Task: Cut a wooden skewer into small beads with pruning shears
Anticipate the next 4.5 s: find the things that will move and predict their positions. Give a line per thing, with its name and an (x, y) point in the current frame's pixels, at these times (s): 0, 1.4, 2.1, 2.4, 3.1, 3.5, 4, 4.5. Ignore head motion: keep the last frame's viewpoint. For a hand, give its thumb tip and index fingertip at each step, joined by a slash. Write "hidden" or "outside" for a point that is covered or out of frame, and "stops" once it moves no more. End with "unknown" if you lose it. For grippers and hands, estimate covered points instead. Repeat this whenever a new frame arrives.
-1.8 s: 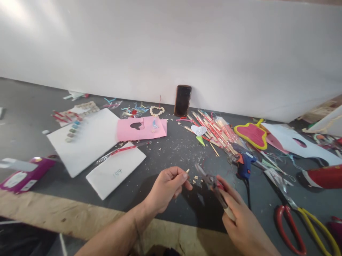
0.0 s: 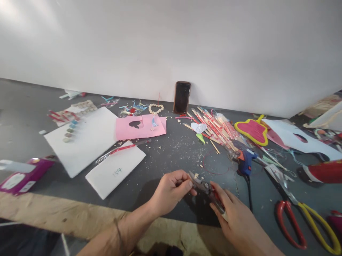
right hand: (215, 202)/(210, 183) (227, 211)/(212, 182) (224, 212)/(210, 186) (224, 211)/(212, 184) (226, 215)/(211, 184) (224, 212)/(210, 184) (227, 210)/(212, 181) (226, 213)/(213, 181)

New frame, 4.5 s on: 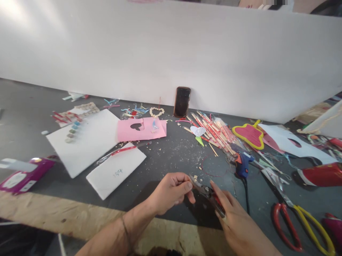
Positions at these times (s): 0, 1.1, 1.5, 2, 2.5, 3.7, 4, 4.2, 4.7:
right hand: (224, 214)/(211, 182) (224, 213)/(210, 184) (225, 215)/(211, 184) (225, 218)/(209, 190) (227, 221)/(210, 189) (222, 215)/(208, 187) (225, 216)/(209, 188) (222, 214)/(208, 188) (222, 213)/(208, 183)

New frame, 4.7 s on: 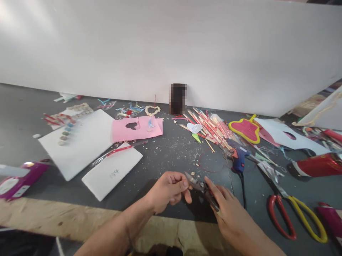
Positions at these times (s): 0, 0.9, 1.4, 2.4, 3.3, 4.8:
pruning shears with red and white handles: (205, 191) (202, 188) (222, 169) (223, 175) stops
wooden skewer: hidden hidden (187, 175) hidden hidden (167, 189)
left hand: (190, 179)/(189, 189) (190, 175)/(189, 183) (188, 172)/(188, 179) (178, 156)/(181, 167) (179, 157)/(182, 166) (174, 159)/(178, 161)
right hand: (220, 208)/(205, 179) (212, 201)/(203, 182) (221, 178)/(225, 163) (185, 107)/(186, 103) (202, 121)/(201, 124) (236, 198)/(229, 186)

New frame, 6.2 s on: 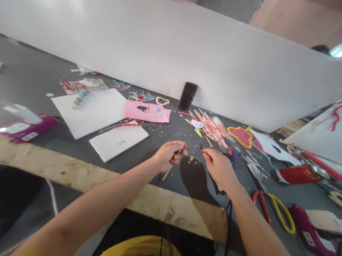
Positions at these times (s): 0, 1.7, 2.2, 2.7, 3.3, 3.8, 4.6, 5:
pruning shears with red and white handles: (215, 178) hidden hidden (223, 150) (220, 152) (208, 156) (209, 150) (209, 150)
wooden skewer: (173, 163) (170, 158) hidden hidden (180, 163) (176, 158) (177, 167) (191, 163)
small white foam pad marked 154: (119, 141) (119, 141) (127, 139) (125, 155) (118, 158) stops
left hand: (186, 143)/(186, 146) (183, 141)/(183, 146) (131, 132)/(128, 131) (126, 150)/(121, 142) (194, 153)/(198, 155) (186, 145)/(189, 148) (193, 158)/(192, 161) (195, 162)/(192, 167)

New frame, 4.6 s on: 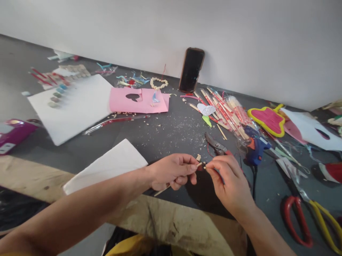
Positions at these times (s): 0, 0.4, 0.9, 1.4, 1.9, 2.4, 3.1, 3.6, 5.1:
wooden skewer: (177, 178) (198, 172) (199, 171) (200, 171) (201, 173) (200, 173) (200, 173) (201, 172) (200, 170)
left hand: (200, 165)/(199, 168) (203, 171)/(199, 176) (203, 172)/(201, 175) (203, 171)/(200, 177) (203, 174)/(199, 179) (202, 173)/(200, 179) (203, 173)/(200, 181) (201, 172)/(202, 182) (202, 170)/(203, 177)
right hand: (209, 167)/(207, 168) (206, 174)/(202, 172) (206, 173)/(203, 176) (205, 171)/(202, 175) (205, 173)/(200, 172) (204, 172)/(200, 171) (205, 172)/(200, 171) (205, 172)/(200, 171) (205, 169)/(201, 171)

